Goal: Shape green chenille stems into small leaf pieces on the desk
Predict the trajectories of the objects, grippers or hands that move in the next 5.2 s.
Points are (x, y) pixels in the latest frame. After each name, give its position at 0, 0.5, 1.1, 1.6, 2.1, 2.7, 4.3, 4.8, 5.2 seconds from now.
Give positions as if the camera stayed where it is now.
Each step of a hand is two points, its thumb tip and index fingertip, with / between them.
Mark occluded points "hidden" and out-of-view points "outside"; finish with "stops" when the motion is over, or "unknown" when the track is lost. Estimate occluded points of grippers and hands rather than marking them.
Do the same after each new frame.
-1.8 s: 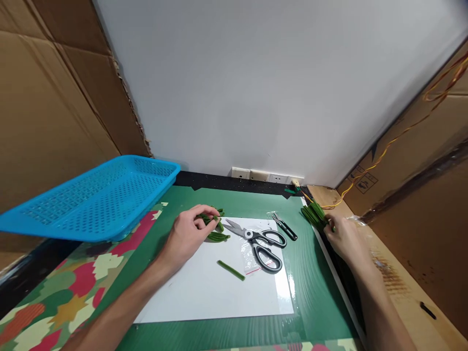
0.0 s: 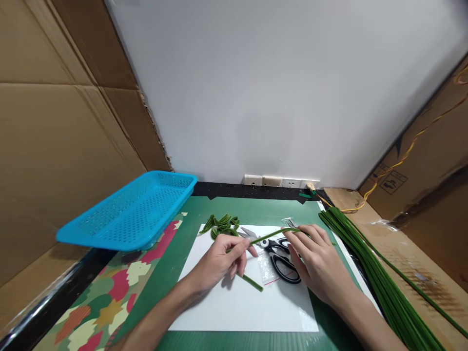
long green chenille stem: (281, 231) (282, 230) (280, 244) (277, 252) (274, 250) (276, 249) hidden hidden (265, 262)
left hand: (251, 240)/(255, 258) (265, 261)/(261, 272) (274, 281)/(276, 290) (275, 276)/(280, 288) (271, 270)/(273, 282) (270, 268)/(271, 285) unknown
right hand: (291, 245)/(281, 235) (289, 253)/(279, 231) (298, 260)/(283, 233) (297, 252)/(282, 229) (305, 235)/(280, 227) (293, 246)/(279, 230) unknown

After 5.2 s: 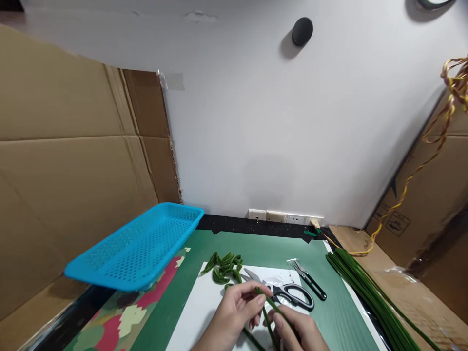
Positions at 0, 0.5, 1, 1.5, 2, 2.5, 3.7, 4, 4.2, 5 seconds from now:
long green chenille stem: (275, 312) (278, 332) outside outside outside outside outside outside outside outside
left hand: (267, 293)/(269, 294) (275, 296)/(272, 304) (282, 305)/(276, 311) (287, 318)/(282, 315) (286, 316)/(285, 323) (286, 315)/(285, 323) (291, 324)/(288, 333) (288, 320)/(288, 323) (288, 322)/(286, 322) (279, 306)/(278, 313)

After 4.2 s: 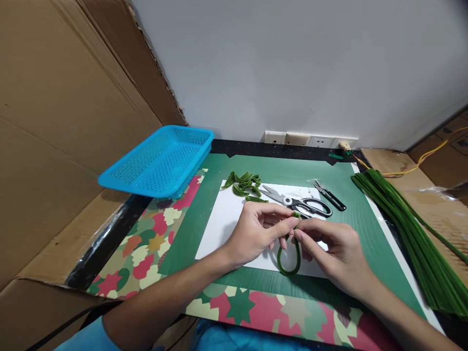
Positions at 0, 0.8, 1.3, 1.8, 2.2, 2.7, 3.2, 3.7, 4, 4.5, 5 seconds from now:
long green chenille stem: (284, 271) (283, 262) (282, 220) (281, 217) (280, 218) (281, 216) (283, 240) (284, 250) (283, 252) (287, 248) (278, 235)
left hand: (301, 222)/(298, 222) (293, 211)/(290, 216) (273, 191)/(273, 196) (265, 184)/(265, 189) (265, 185)/(265, 191) (263, 184)/(262, 191) (281, 196)/(276, 204) (291, 205)/(284, 210) (292, 207)/(284, 211) (286, 200)/(281, 208) (269, 189)/(267, 196)
right hand: (296, 233)/(291, 240) (288, 237)/(290, 248) (283, 245)/(296, 260) (285, 243)/(302, 256) (284, 253)/(307, 258) (284, 249)/(299, 250) (284, 230)/(285, 242) (287, 227)/(285, 241) (285, 228)/(285, 243) (281, 230)/(272, 233) (287, 231)/(284, 240)

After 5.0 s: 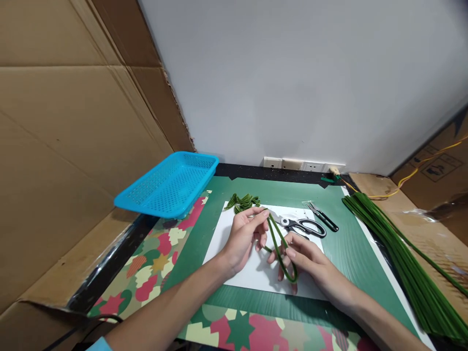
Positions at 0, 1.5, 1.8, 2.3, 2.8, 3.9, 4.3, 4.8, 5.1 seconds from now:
long green chenille stem: (279, 253) (291, 217) (291, 216) (288, 219) (285, 221) stops
left hand: (270, 210)/(268, 217) (267, 210)/(263, 215) (270, 211)/(268, 211) (276, 215)/(284, 218) (272, 212)/(283, 213) (274, 210)/(285, 216) stops
right hand: (286, 248)/(284, 258) (312, 227)/(312, 216) (314, 228)/(314, 216) (310, 229)/(310, 218) (309, 231)/(309, 221) stops

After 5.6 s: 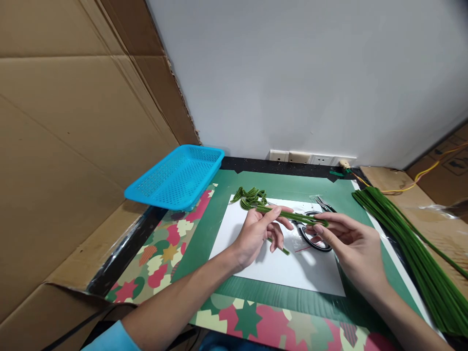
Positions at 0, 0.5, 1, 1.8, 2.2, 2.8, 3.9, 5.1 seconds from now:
long green chenille stem: (291, 215) (290, 220) (281, 222) (279, 220) (280, 213) (278, 212) (278, 217) (281, 216)
left hand: (283, 206)/(295, 211) (289, 213)/(298, 218) (295, 219)/(297, 227) (293, 216)/(295, 225) (295, 211)/(295, 215) (293, 210)/(295, 211) (298, 218)/(299, 226) (296, 216)/(296, 220)
right hand: (314, 226)/(314, 218) (312, 229)/(308, 221) (310, 233)/(304, 225) (315, 230)/(314, 224) (313, 221)/(313, 214) stops

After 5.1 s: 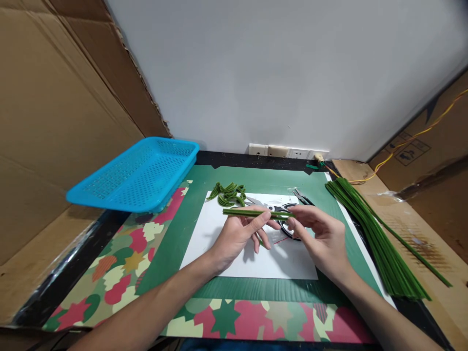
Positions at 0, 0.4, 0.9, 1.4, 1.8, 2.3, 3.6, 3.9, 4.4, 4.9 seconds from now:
long green chenille stem: (257, 214) (259, 213) (260, 214) (267, 210) (270, 209) (265, 210) (251, 218) stops
left hand: (272, 213)/(273, 217) (269, 209)/(274, 225) (269, 210)/(273, 224) (258, 203)/(273, 206) (260, 205)/(272, 209) (262, 208)/(267, 221) (274, 218)/(273, 228) (275, 218)/(273, 228) (275, 218)/(274, 227) (274, 218)/(274, 224)
right hand: (290, 221)/(288, 212) (290, 226)/(286, 218) (291, 224)/(288, 213) (293, 219)/(293, 210) (296, 215)/(299, 207) (290, 219)/(289, 209) (284, 227)/(283, 224) stops

